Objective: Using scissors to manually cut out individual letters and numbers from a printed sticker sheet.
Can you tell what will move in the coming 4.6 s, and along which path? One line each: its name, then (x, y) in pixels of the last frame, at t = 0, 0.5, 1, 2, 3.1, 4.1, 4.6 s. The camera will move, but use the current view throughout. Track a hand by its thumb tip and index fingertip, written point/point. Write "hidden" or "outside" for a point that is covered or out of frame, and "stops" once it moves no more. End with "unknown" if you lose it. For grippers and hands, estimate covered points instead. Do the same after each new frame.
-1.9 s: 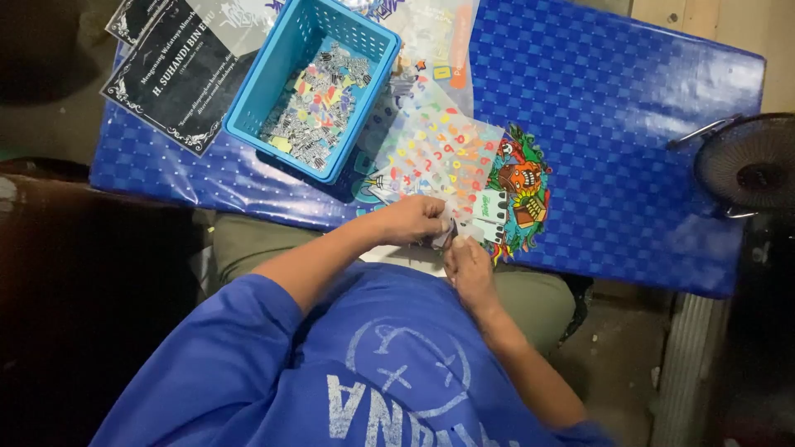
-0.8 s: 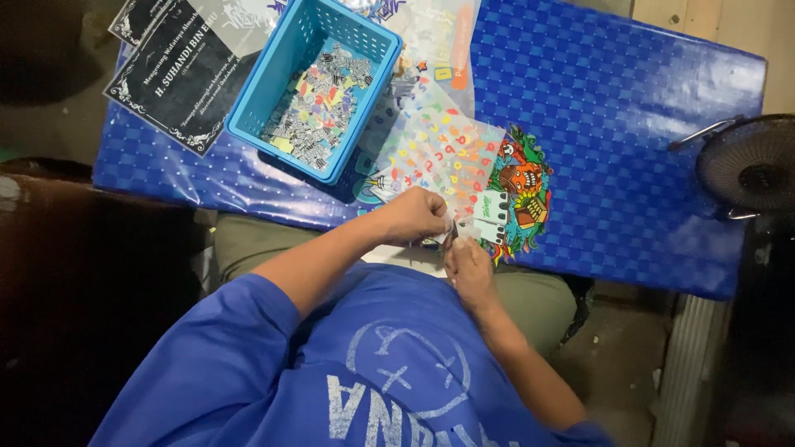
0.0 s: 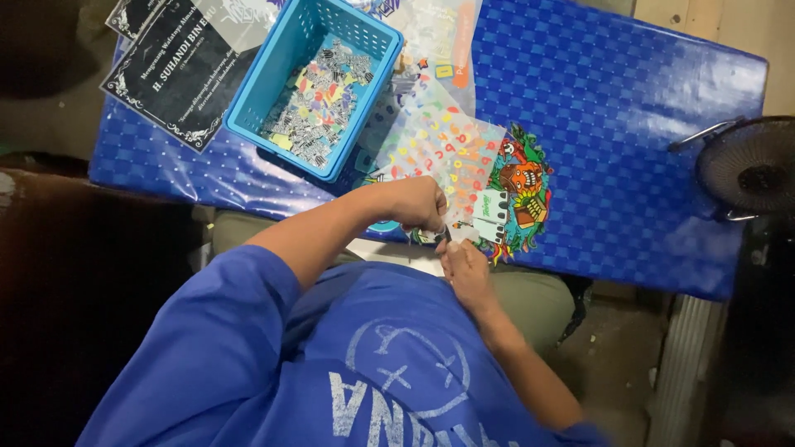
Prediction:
small red-handled scissors: (447, 237) (455, 236) (464, 237) (448, 230) stops
translucent sticker sheet remnant: (456, 227) (440, 215) (436, 216) (433, 231) (443, 223) stops
left hand: (435, 229)/(435, 229) (438, 215)/(434, 210) (442, 199)/(443, 194) (443, 215)/(441, 217) stops
right hand: (453, 242)/(438, 254) (459, 239)/(440, 243) (473, 232)/(450, 227) (452, 232)/(434, 245) (456, 228)/(444, 256) (457, 231)/(439, 243) (456, 234)/(437, 245)

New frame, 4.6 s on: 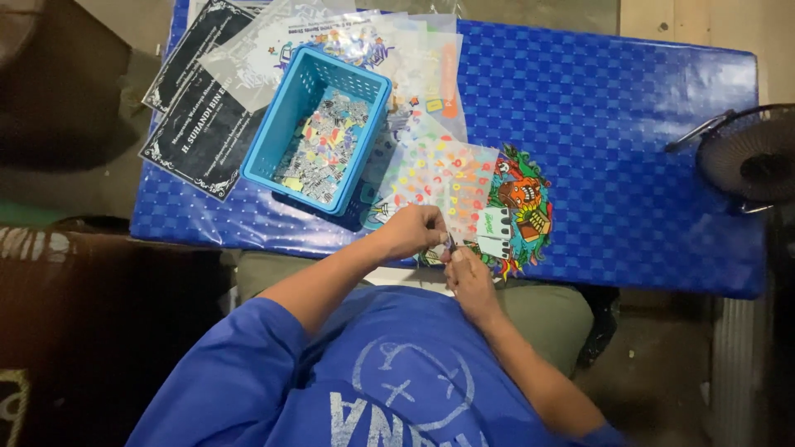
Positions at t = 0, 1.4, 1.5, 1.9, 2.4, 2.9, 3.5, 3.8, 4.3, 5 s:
small red-handled scissors: (452, 247) (464, 241) (464, 240) (463, 242) (465, 237) (456, 236) (455, 244) (455, 253) (459, 256) (448, 246)
left hand: (443, 239)/(440, 235) (456, 243)/(452, 241) (460, 239)/(457, 238) (455, 243)/(447, 232) (460, 239)/(452, 238) (450, 231)/(438, 239) (444, 244)/(437, 249) (446, 254)/(447, 254) (450, 251)/(448, 256) (441, 243)/(438, 249)
right hand: (458, 251)/(441, 264) (468, 246)/(459, 272) (467, 246)/(463, 271) (472, 247)/(465, 274) (471, 241)/(461, 269) (461, 242)/(456, 266) (463, 251)/(458, 273) (463, 255)/(457, 287) (468, 255)/(460, 285) (454, 247)/(442, 272)

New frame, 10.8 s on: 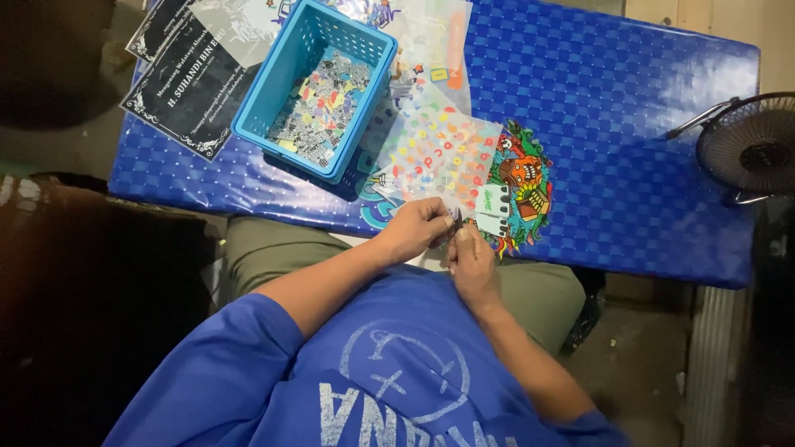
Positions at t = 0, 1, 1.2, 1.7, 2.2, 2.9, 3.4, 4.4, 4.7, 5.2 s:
translucent sticker sheet remnant: (441, 209) (427, 205) (431, 203) (437, 199) (437, 199) (435, 195) (436, 187) (434, 203) stops
right hand: (466, 228)/(451, 253) (461, 231)/(447, 251) (458, 231)/(444, 251) (459, 232)/(441, 244) (459, 234)/(441, 245) (456, 235)/(439, 245) (456, 234)/(438, 244) (458, 230)/(443, 249) (458, 233)/(443, 250) (459, 231)/(447, 257)

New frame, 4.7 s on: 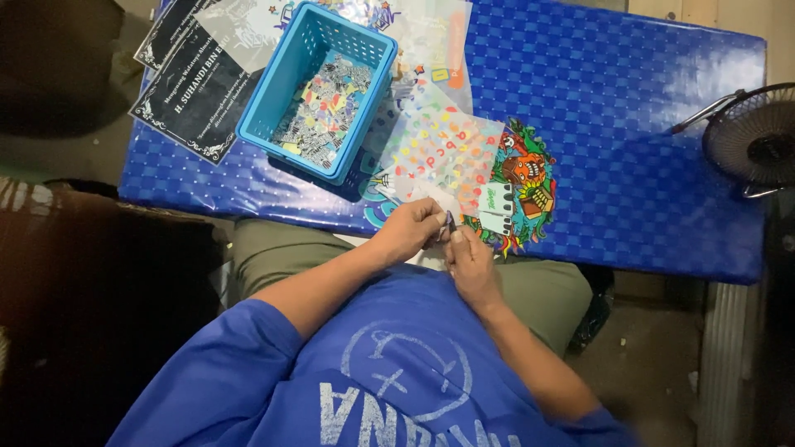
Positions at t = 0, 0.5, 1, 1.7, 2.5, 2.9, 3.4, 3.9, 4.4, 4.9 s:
small red-handled scissors: (451, 226) (454, 226) (455, 224) (454, 224) (458, 227) (456, 224) (443, 237) (444, 237) (453, 227) (479, 217)
translucent sticker sheet remnant: (436, 201) (433, 202) (431, 203) (433, 207) (442, 209) (437, 208) (413, 242) (409, 241) (430, 232) (435, 237)
small cut-out sticker: hidden hidden hidden hidden hidden hidden (432, 236) (434, 236) (444, 218) (389, 120)
left hand: (443, 217)/(446, 225) (446, 222)/(447, 231) (449, 222)/(446, 231) (448, 225)/(442, 235) (456, 229)/(450, 232) (450, 224)/(448, 229) (432, 239)/(429, 241) (431, 236)/(426, 240) (440, 221)/(437, 222) (383, 138)/(384, 141)
right hand: (460, 231)/(445, 249) (461, 229)/(449, 255) (462, 229)/(449, 249) (461, 225)/(449, 251) (464, 227)/(449, 243) (463, 226)/(449, 249) (453, 241)/(439, 256) (451, 239)/(446, 260) (459, 225)/(450, 243) (481, 218)/(470, 233)

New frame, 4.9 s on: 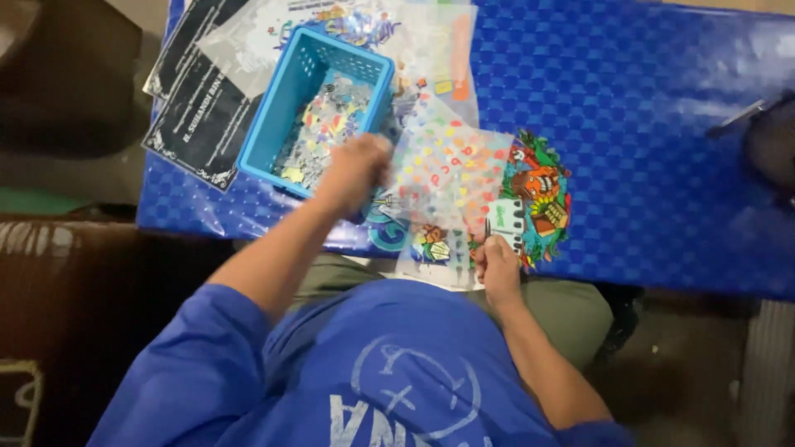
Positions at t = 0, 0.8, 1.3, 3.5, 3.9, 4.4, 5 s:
small red-handled scissors: (487, 240) (525, 202) (774, 78) (551, 227) stops
translucent sticker sheet remnant: (441, 261) (490, 200) (691, 76) (595, 132) stops
left hand: (381, 167)/(383, 169) (350, 244)/(349, 221) (347, 261)/(348, 240) unknown
right hand: (489, 241)/(478, 256) (499, 198)/(503, 208) (741, 83)/(744, 72) (515, 232)/(521, 229) (510, 237)/(525, 210) (442, 215)/(457, 190) (443, 187)/(464, 156)

